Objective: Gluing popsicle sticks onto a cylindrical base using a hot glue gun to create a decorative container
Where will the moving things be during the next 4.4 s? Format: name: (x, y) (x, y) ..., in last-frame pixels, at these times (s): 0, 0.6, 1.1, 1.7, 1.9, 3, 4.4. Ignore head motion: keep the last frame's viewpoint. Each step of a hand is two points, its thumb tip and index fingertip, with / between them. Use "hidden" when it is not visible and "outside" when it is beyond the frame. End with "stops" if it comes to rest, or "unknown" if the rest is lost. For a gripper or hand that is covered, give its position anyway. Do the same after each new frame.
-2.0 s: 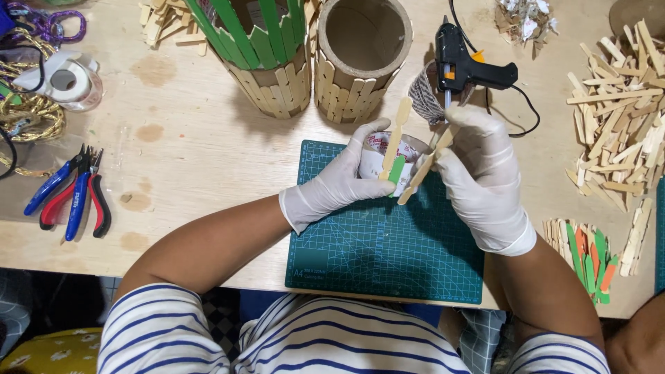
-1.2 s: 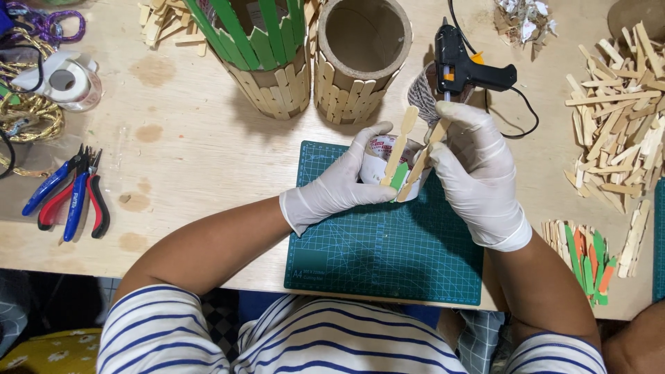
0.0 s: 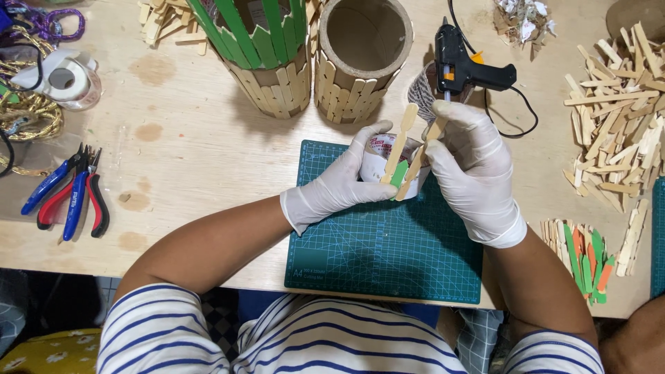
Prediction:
plain notched popsicle stick: (419, 159) (414, 150) (421, 153) (419, 153) (419, 155) (412, 146) (416, 149)
right hand: (426, 138)/(440, 101) (416, 157)/(450, 87) (398, 173)/(428, 86) (395, 178)/(424, 83) (419, 185)/(428, 92) (407, 160)/(411, 121) (419, 188)/(420, 140)

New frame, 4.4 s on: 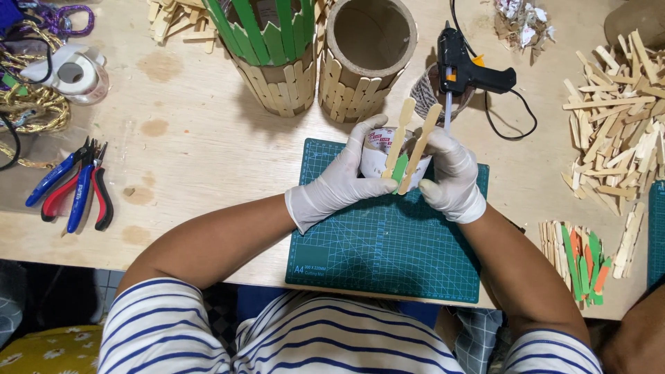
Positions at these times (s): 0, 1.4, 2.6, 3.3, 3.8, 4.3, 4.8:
right hand: (421, 188)/(422, 141) (392, 197)/(402, 142) (398, 196)/(412, 157) (393, 194)/(413, 158) (394, 191)/(413, 156) (398, 191)/(418, 151) (390, 193)/(415, 158)

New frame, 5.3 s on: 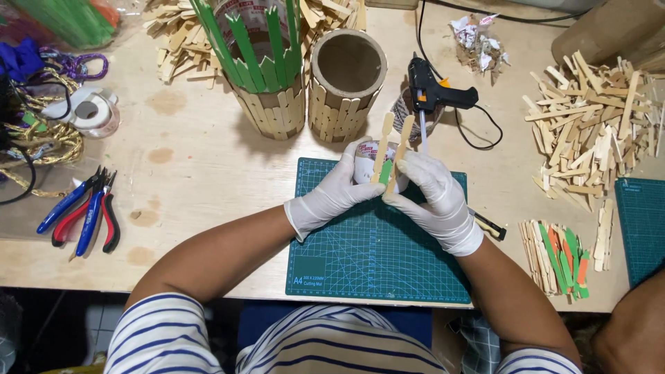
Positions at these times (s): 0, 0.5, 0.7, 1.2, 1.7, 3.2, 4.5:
white tape-roll core with sticks: (381, 168) (380, 165) (382, 167) (407, 160) (457, 105) (421, 87) (439, 110)
plain notched popsicle stick: (399, 156) (400, 153) (400, 153) (426, 144) (470, 71) (443, 42) (472, 93)
black hot glue gun: (430, 89) (430, 89) (430, 89) (432, 88) hidden (533, 150) (535, 128)
left hand: (389, 194)/(375, 139) (391, 203)/(374, 136) (392, 203)/(374, 140) (419, 199)/(396, 124) (464, 136)/(450, 79) (421, 121)/(405, 39) (452, 160)/(424, 65)
right hand: (378, 194)/(396, 160) (381, 195)/(399, 161) (376, 202)/(399, 157) (445, 111)/(453, 68) (444, 102)/(433, 78) (500, 177)/(503, 124) (485, 110)/(505, 87)

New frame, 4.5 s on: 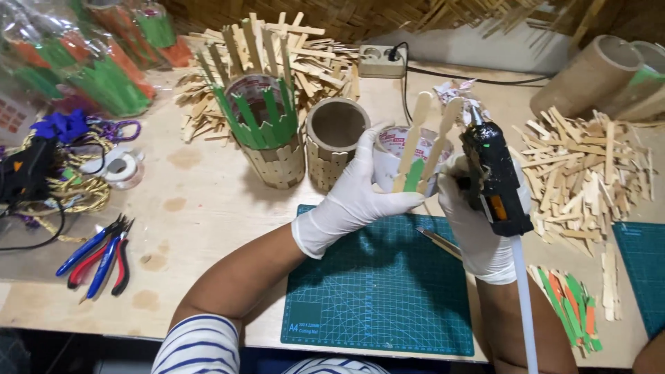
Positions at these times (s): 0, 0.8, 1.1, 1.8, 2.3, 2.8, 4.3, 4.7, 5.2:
white tape-roll core with sticks: (412, 161) (401, 151) (399, 150) (392, 141) (392, 142) (392, 143) (395, 145) (394, 144) (388, 137)
plain notched popsicle stick: (437, 146) (406, 114) (409, 116) (402, 110) stops
black hot glue gun: (494, 175) (575, 101) (546, 169) (478, 194) stops
left hand: (426, 204)/(397, 124) (399, 178)/(388, 118) (399, 178)/(386, 115) (391, 173)/(376, 104) (392, 174)/(376, 105) (392, 176)/(378, 109) (393, 178)/(376, 109) (394, 176)/(376, 109) (396, 176)/(371, 95)
right hand: (452, 160)/(467, 141) (545, 118)/(562, 97) (508, 192)/(515, 145) (446, 210)/(449, 172) (446, 209)/(451, 182) (445, 211)/(453, 180) (444, 211)/(453, 193) (445, 212)/(454, 194) (454, 205)/(467, 206)

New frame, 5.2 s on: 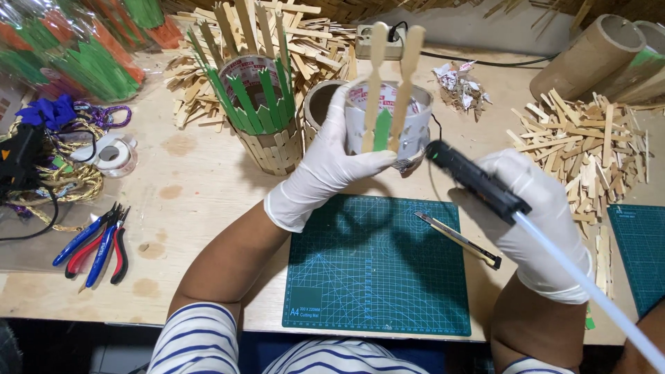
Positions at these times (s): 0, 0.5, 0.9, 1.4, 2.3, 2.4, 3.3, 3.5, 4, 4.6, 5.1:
white tape-roll core with sticks: (389, 121) (377, 120) (380, 130) (388, 131) (383, 132) (383, 132) (417, 92) (422, 92) (423, 113) (428, 105) (409, 117)
plain notched popsicle stick: (404, 90) (377, 83) (365, 90) (356, 104) (355, 107) (355, 108) (422, 36) (425, 40) (436, 69) (441, 57) (412, 77)
black hot glue gun: (478, 182) (433, 128) (439, 145) stops
short green popsicle stick: hidden hidden hidden hidden hidden hidden hidden hidden (530, 104) (476, 122) (463, 142)
left hand: (397, 161)/(371, 78) (380, 166)/(349, 69) (379, 186)/(356, 74) (376, 178)/(373, 83) (372, 177)/(370, 91) (374, 176)/(372, 93) (416, 141)/(390, 74) (418, 126)/(403, 62) (426, 139)/(413, 81) (427, 134)/(414, 74) (412, 155)/(400, 84)
right hand: (455, 190)/(469, 190) (427, 147)/(434, 122) (453, 154)/(452, 131) (600, 281)/(602, 262) (566, 301)/(569, 278) (565, 299)/(569, 277) unknown

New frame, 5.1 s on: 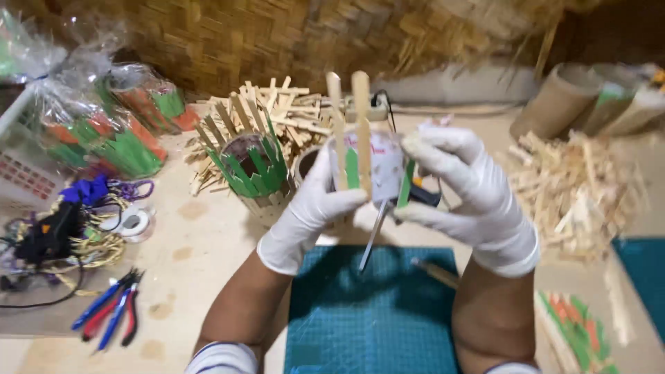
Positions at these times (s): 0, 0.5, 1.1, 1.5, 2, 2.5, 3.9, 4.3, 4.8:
plain notched popsicle stick: (363, 135) (376, 137) (380, 144) (384, 145) (384, 148) (382, 152) (390, 151) stops
left hand: (368, 197)/(360, 141) (375, 194)/(365, 142) (373, 199)/(368, 142) (373, 202)/(369, 138) (375, 198)/(369, 138) (377, 200)/(373, 145) (376, 203)/(370, 138) (374, 203)/(366, 136) (378, 202)/(362, 131)

